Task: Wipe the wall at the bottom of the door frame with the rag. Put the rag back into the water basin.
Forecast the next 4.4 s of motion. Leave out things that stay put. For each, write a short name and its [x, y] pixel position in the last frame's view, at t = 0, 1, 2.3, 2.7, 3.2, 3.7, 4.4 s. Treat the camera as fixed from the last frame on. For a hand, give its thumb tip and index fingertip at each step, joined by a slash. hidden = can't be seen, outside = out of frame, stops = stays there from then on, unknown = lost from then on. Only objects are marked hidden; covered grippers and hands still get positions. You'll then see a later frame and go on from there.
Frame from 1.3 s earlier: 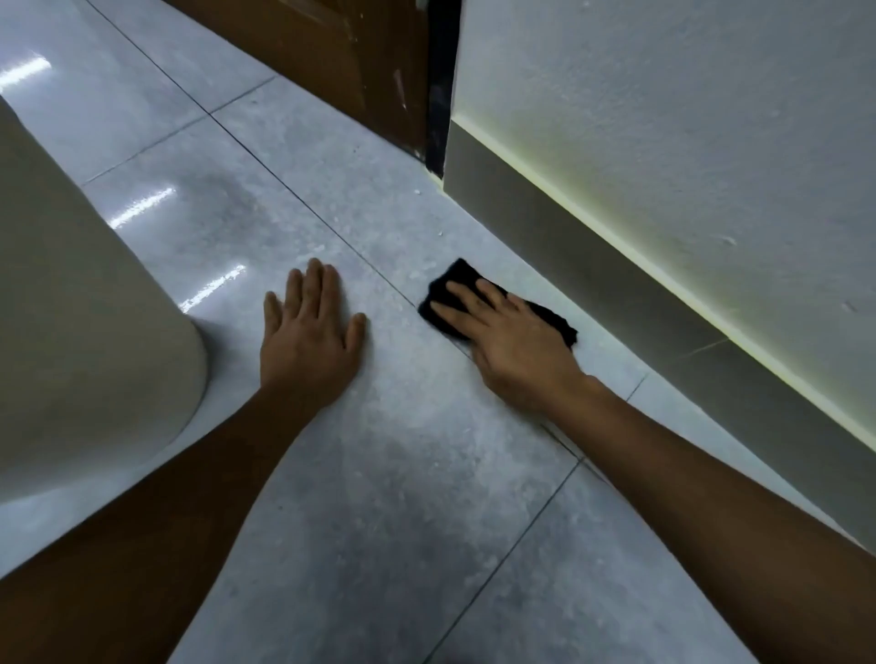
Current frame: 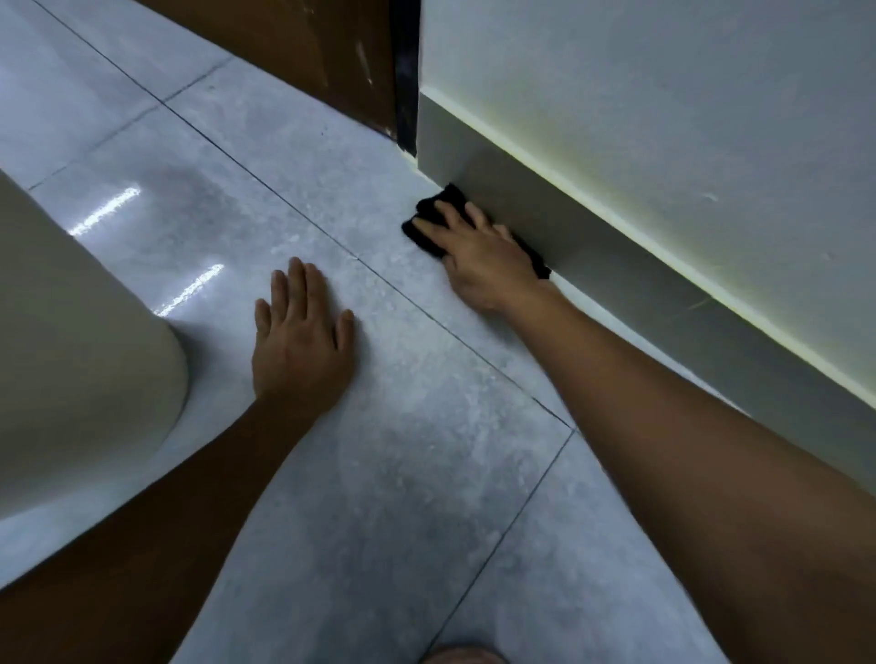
black rag: [472, 238] [658, 395] [819, 568] outside [846, 573] [759, 519] outside
left hand: [345, 308]/[305, 262] [527, 420]/[501, 350] [729, 549]/[711, 464] [724, 548]/[715, 465] [680, 495]/[654, 417] [707, 488]/[679, 426] [853, 468]/[826, 430]
right hand: [456, 252]/[416, 213] [662, 417]/[607, 378] [767, 570]/[761, 505] outside [802, 539]/[847, 498] [744, 557]/[709, 501] outside

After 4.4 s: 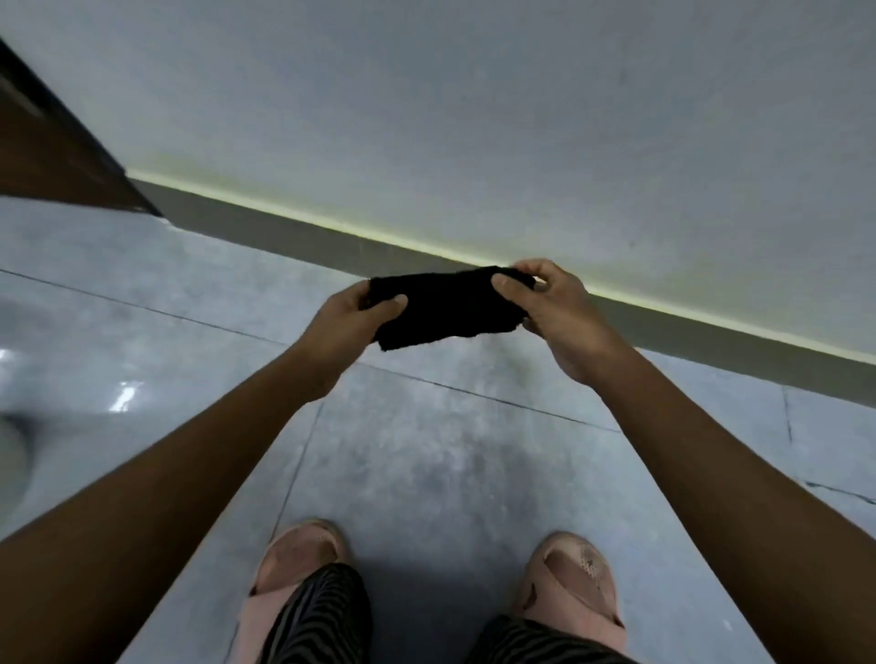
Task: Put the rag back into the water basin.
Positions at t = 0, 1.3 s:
black rag: [449, 307] outside
left hand: [403, 299]/[407, 287] outside
right hand: [491, 277]/[502, 275] outside

